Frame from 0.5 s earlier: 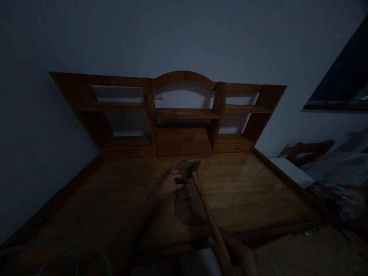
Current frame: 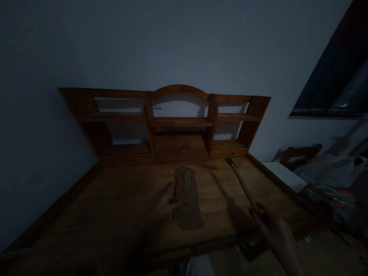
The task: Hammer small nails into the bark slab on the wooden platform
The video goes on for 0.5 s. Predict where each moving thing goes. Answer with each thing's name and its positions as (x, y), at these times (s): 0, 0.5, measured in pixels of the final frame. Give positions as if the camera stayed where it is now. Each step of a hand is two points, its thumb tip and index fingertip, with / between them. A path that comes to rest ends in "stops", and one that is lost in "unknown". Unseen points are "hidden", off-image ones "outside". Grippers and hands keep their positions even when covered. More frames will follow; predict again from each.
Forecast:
bark slab: (187, 198) (218, 190)
left hand: (181, 202)/(177, 183) (217, 196)/(210, 173)
right hand: (253, 212)/(255, 205) (260, 202)/(256, 189)

